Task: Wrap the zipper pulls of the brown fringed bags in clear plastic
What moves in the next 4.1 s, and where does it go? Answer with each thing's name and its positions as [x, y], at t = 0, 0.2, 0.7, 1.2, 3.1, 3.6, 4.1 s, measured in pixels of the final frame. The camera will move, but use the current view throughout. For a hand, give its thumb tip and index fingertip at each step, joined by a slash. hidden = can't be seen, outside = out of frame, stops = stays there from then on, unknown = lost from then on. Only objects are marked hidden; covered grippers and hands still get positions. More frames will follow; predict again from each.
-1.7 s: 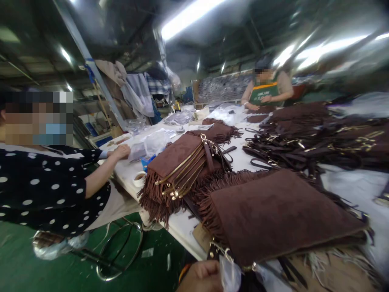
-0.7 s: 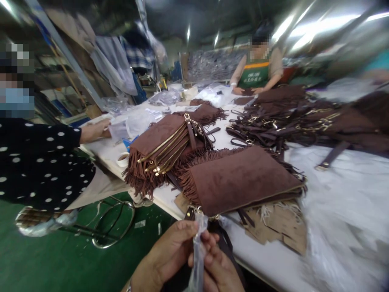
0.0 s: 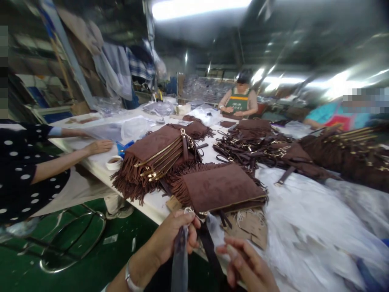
brown fringed suede bag: [219, 188] [216, 194] [210, 200] [207, 206] hidden hidden [199, 125]
brown fringed suede bag: hidden hidden [248, 179] [248, 179] hidden hidden [219, 173]
long clear plastic sleeve: [181, 260] [171, 264] [178, 266] [182, 274] hidden hidden hidden
left hand: [193, 214]/[199, 227] [190, 221]/[194, 242] [185, 223]/[191, 231] [187, 221]/[192, 213] unknown

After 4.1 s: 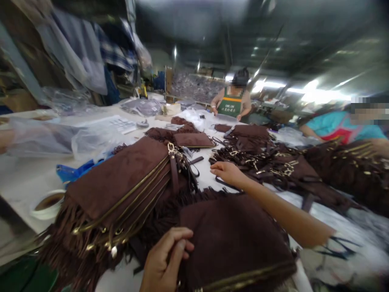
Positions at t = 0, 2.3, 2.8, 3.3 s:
brown fringed suede bag: [234, 239] hidden hidden [239, 270]
right hand: [211, 175]/[210, 173] [188, 153]/[190, 151] [191, 133]/[193, 134] [223, 257]/[207, 240]

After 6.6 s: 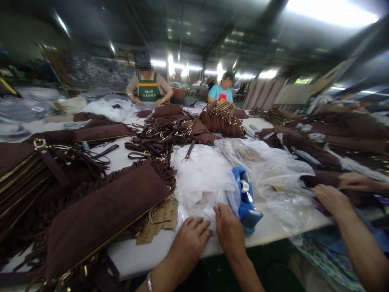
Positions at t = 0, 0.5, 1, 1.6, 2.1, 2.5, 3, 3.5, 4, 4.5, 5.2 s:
small clear plastic sleeve: hidden [209, 213] [211, 212] [211, 222] [213, 225] [215, 226] [217, 238] [157, 264] outside outside outside
left hand: [207, 238]/[213, 232] [193, 199]/[200, 194] [200, 208]/[209, 205] [205, 212]/[209, 205] [206, 220]/[212, 213] [206, 222]/[212, 213] [205, 216]/[212, 212] [158, 273]/[159, 264] outside outside outside
right hand: [219, 209]/[216, 205] [214, 223]/[214, 212] [220, 225]/[218, 230] [222, 225]/[218, 225] [224, 227]/[221, 227] [221, 231]/[223, 234] [231, 231]/[230, 231] [158, 256]/[162, 249] [106, 286]/[110, 282] outside outside

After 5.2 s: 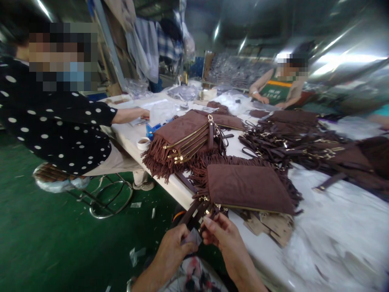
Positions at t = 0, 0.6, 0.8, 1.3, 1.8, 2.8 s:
small clear plastic sleeve: [193, 239] [196, 239] [200, 236] [208, 236] [215, 226] [217, 224]
left hand: [193, 245]/[189, 245] [198, 243]/[193, 245] [202, 241]/[198, 243] [207, 224]/[212, 234] [210, 219]/[213, 218] [216, 205]/[213, 211]
right hand: [205, 218]/[207, 222] [207, 218]/[210, 225] [207, 219]/[211, 227] [219, 226]/[214, 230] [224, 213]/[222, 223] [221, 213]/[219, 215]

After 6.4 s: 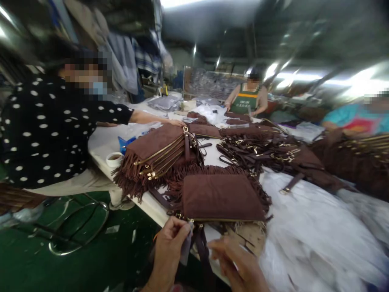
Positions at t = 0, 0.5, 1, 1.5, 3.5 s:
small clear plastic sleeve: [187, 246] [186, 246] [186, 249] [190, 246] [194, 251]
left hand: [192, 223]/[188, 230] [189, 223]/[188, 229] [188, 227]/[189, 230] [189, 222]/[188, 231] [193, 232]/[190, 236]

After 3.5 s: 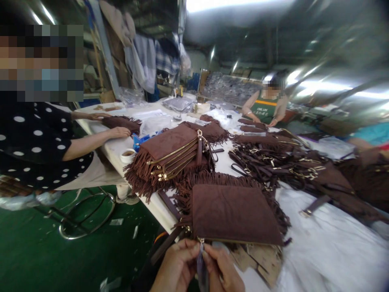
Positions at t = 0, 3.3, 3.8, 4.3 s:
small clear plastic sleeve: [202, 268] [205, 283] [207, 283] [196, 270]
left hand: [202, 247]/[197, 250] [200, 257]/[203, 253] [199, 259]/[204, 254] [171, 249]/[174, 246]

